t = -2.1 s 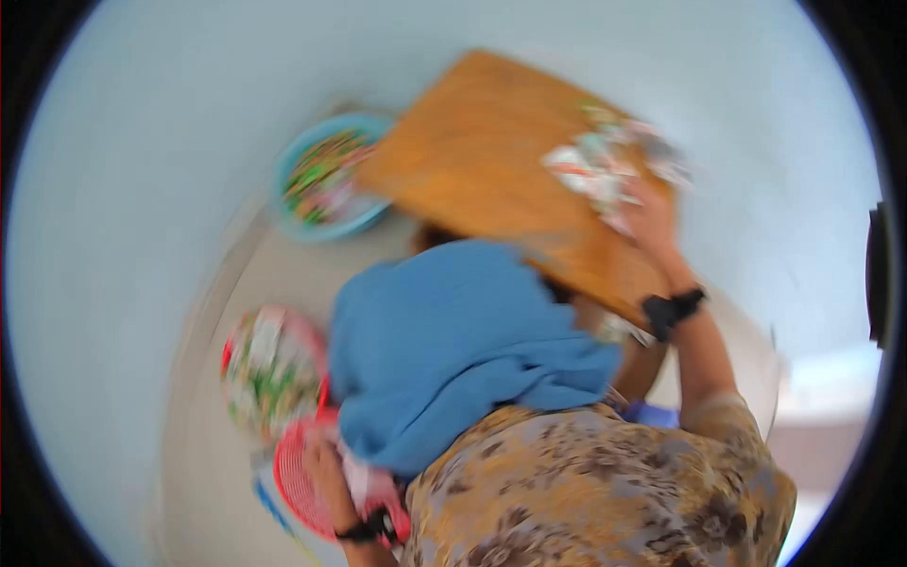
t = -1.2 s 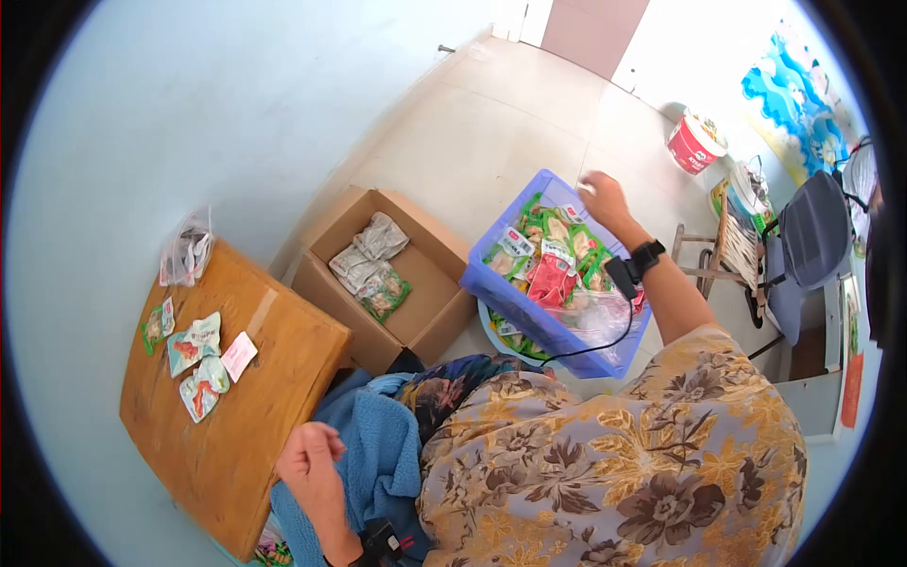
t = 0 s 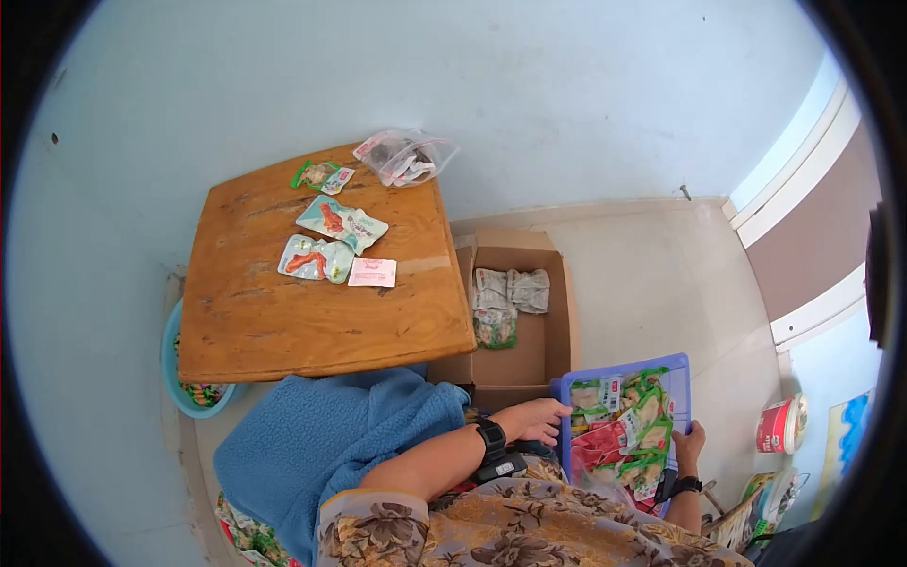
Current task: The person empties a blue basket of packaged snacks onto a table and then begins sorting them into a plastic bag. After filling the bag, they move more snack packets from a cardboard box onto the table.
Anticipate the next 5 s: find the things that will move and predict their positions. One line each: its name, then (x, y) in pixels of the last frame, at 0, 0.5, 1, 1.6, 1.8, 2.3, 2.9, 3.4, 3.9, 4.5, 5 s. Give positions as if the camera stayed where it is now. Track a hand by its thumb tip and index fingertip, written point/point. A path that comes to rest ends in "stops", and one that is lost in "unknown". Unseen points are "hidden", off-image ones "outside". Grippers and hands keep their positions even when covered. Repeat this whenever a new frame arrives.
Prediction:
blue plastic basket: (626, 430) (622, 433) (635, 321) (237, 236) (178, 234) (124, 193) (138, 170) (139, 157) stops
pile of assorted snack packets: (624, 428) (617, 438) (639, 304) (215, 247) (182, 261) (118, 263) (174, 258) (215, 236) (261, 206) (245, 273) (253, 280)
left hand: (574, 410)/(563, 415) (565, 421)/(564, 416) (466, 467)/(517, 412) outside/(253, 487) (226, 548)/(236, 466) (191, 421)/(205, 372) (222, 387)/(237, 351) (237, 345)/(243, 303) (273, 340)/(295, 313) (314, 470)/(308, 433) (287, 487)/(257, 458)
right hand: (674, 435)/(686, 435) (696, 423)/(707, 422) (755, 203)/(775, 192) (166, 44)/(164, 8) unknown

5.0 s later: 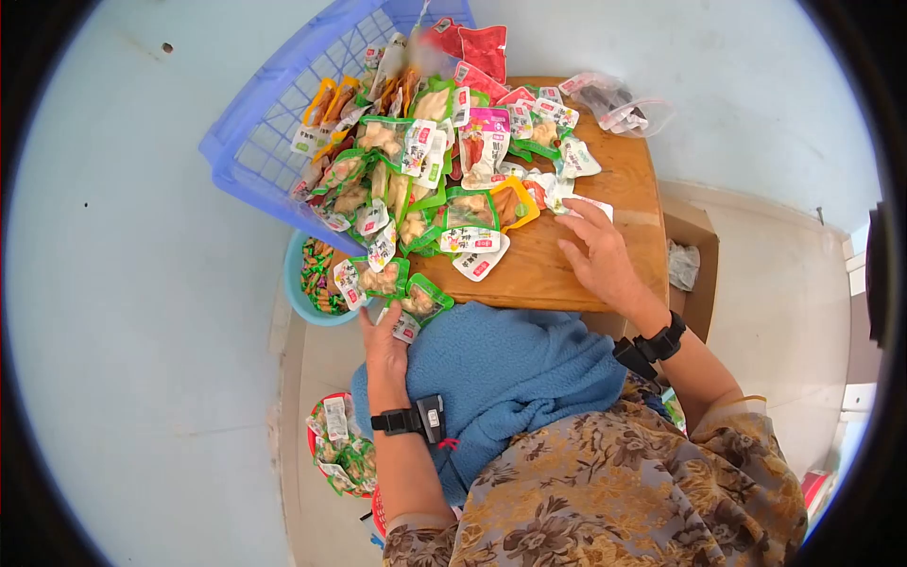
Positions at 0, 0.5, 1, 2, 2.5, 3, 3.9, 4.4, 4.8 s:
pile of assorted snack packets: (422, 160) (422, 160) (448, 135) (436, 143) (426, 137) (429, 138) (419, 169) stops
green snack packet with pale chunks: hidden hidden hidden (356, 191) (365, 208) stops
green snack packet with white label: (417, 306) (428, 292) (492, 248) (490, 241) (490, 241) (490, 241) (494, 233) (511, 238) (511, 238)
small green snack packet: hidden hidden hidden hidden hidden (437, 298) (421, 315) (421, 315) hidden
left hand: (399, 302)/(378, 295) (405, 288)/(378, 276) (464, 234)/(439, 224) (383, 249)/(361, 255) (346, 220)/(331, 220) (335, 221)/(334, 228) (315, 273)/(317, 267) (357, 327)/(359, 324) (404, 319)/(403, 311)
right hand: (567, 245)/(562, 221) (570, 254)/(568, 229) (561, 232)/(556, 208) (584, 219)/(584, 194) (558, 202)/(569, 154) (534, 199)/(541, 151) (446, 293)/(436, 274) (458, 291)/(442, 268) (466, 286)/(445, 262)

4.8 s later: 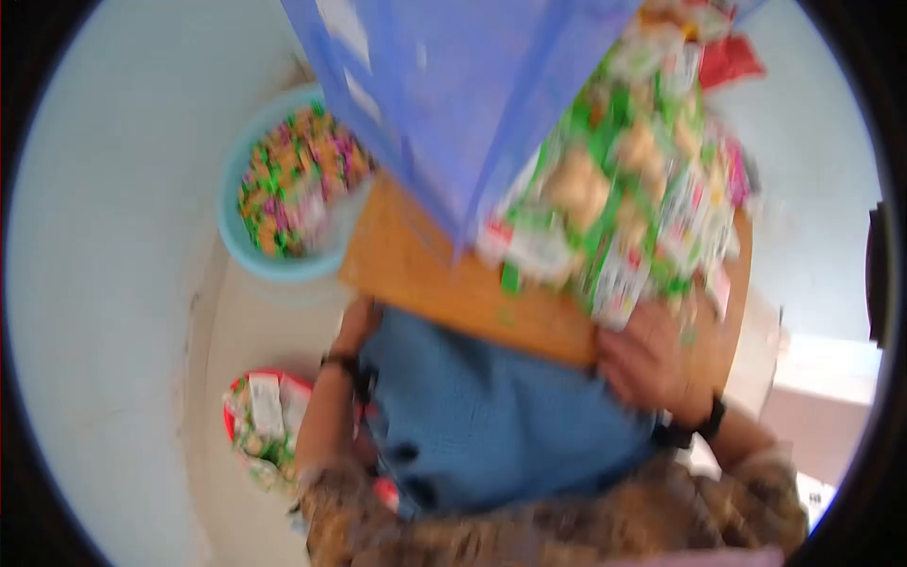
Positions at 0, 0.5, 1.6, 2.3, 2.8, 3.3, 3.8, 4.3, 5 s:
pile of assorted snack packets: (631, 170) (631, 170) (631, 170) (661, 145) (653, 129) (660, 130) (679, 156) (657, 140) (631, 129)
green snack packet with pale chunks: (570, 184) (570, 184) (570, 184) (589, 237) (637, 226) (630, 261) (619, 274) (607, 287) (605, 278)
left hand: (386, 290)/(385, 277) (411, 285)/(410, 266) (318, 342)/(310, 301) (646, 282)/(663, 198) (674, 269)/(703, 182) (653, 309)/(697, 214) (648, 337)/(710, 263) (624, 333)/(664, 270) (639, 302)/(653, 222)
right hand: (603, 358)/(602, 325) (600, 365)/(598, 337) (616, 372)/(623, 341) (688, 308)/(730, 234) (689, 250)/(719, 188) (711, 267)/(736, 218) (707, 327)/(739, 286) (674, 336)/(702, 292) (693, 146)/(712, 88)

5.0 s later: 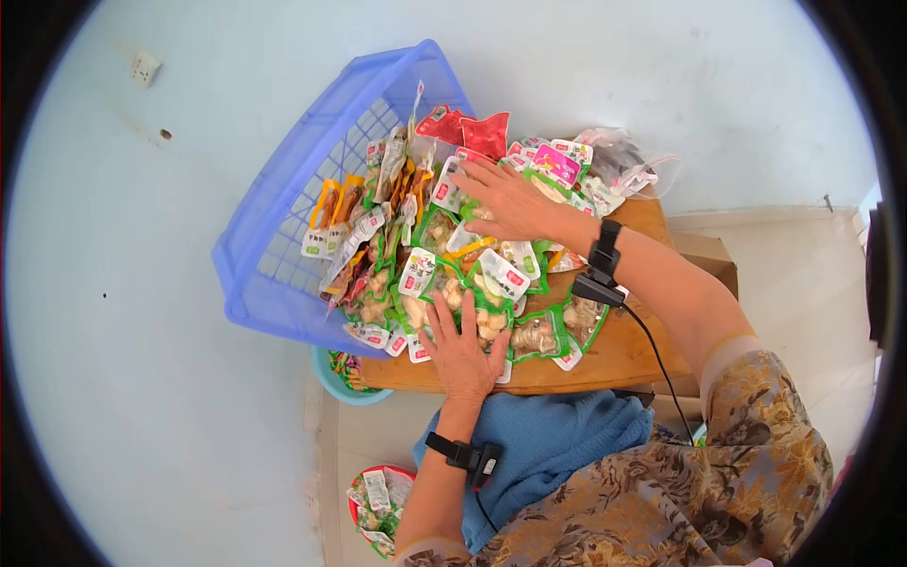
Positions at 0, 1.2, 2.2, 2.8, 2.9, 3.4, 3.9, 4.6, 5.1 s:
pile of assorted snack packets: (453, 241) (463, 247) (450, 249) (465, 259) stops
clear zip bag: hidden hidden hidden outside outside outside outside (485, 539) (475, 539)
green snack packet with pale chunks: (488, 329) (483, 312) (490, 314) (473, 359) stops
left hand: (504, 333)/(465, 293) (500, 318)/(460, 274) (497, 327)/(451, 284) (385, 524)/(373, 520) (413, 556)/(407, 556) (487, 559)/(459, 558) outside (448, 522)/(441, 500) (452, 504)/(445, 497)
right hand: (475, 226)/(458, 183) (498, 219)/(477, 209) (450, 184)/(445, 167) (524, 341)/(506, 324) (535, 342)/(518, 327) (531, 369)/(516, 353) (535, 393)/(517, 376) (502, 465)/(510, 462) (507, 448)/(515, 448)

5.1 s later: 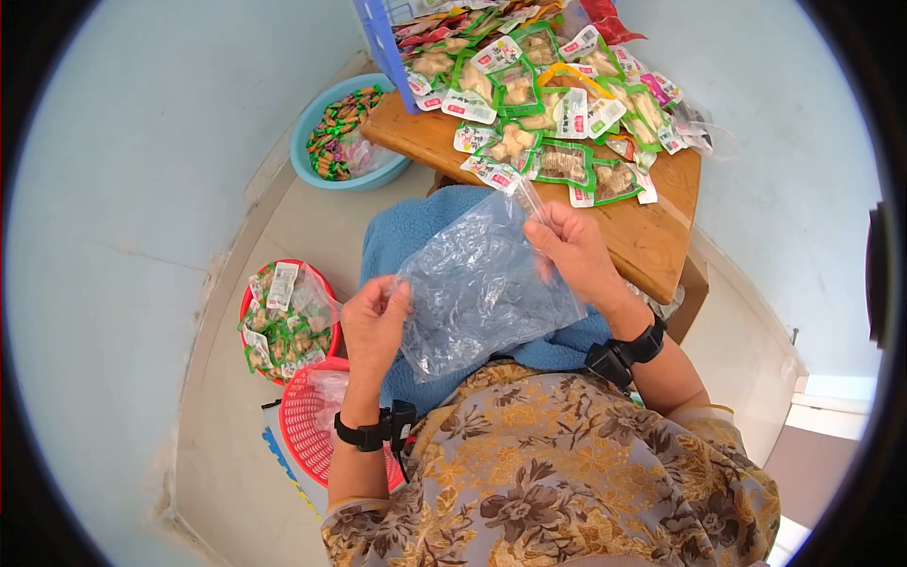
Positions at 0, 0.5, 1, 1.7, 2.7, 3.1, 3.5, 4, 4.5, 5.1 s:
clear zip bag: (485, 286) (491, 251) (512, 239) (547, 238) (561, 226) (573, 221) (607, 224) (416, 259) (480, 266) (506, 237)
left hand: (407, 289)/(400, 280) (380, 276)/(378, 277) (372, 268)/(360, 262) (532, 275)/(518, 277) (466, 266)/(466, 271) (484, 291)/(480, 294) (446, 319)/(444, 322) (441, 385)/(416, 377) (501, 324)/(476, 278) (492, 286)/(488, 271)
right hand: (527, 227)/(530, 236) (532, 225)/(532, 234) (525, 225)/(519, 243) (530, 252)/(522, 260) (538, 252)/(538, 261) (519, 267)/(523, 257) (508, 290)/(512, 284) (475, 296)/(466, 283) (496, 287)/(491, 268) (527, 313)/(527, 299)

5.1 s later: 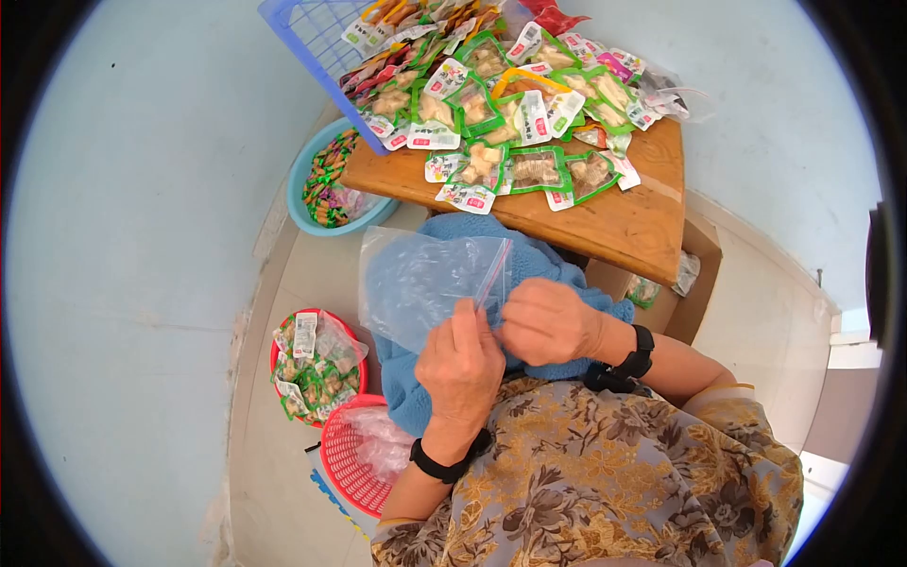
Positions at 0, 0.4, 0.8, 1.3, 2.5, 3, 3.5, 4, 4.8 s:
clear zip bag: (429, 288) (431, 272) (425, 299) (420, 286) (428, 278) (435, 273) (458, 269) (459, 285) (462, 287)
green snack packet with pale chunks: (478, 173) (478, 173) (478, 173) (478, 173) (534, 223) (572, 246) (526, 299) (439, 315) (427, 323)
left hand: (476, 311)/(468, 299) (484, 325)/(483, 305) (479, 315)/(471, 298) (462, 303)/(455, 290) (466, 294)/(461, 285) (478, 284)/(474, 284) (516, 290)/(511, 285) (535, 301)/(533, 293) (530, 294)/(525, 292)
right hand: (515, 331)/(510, 318) (470, 306)/(444, 272) (473, 336)/(447, 319) (503, 213)/(506, 208) (560, 216)/(559, 216) (596, 244)/(589, 239) (553, 293)/(539, 294) (470, 302)/(458, 302) (520, 296)/(509, 299)

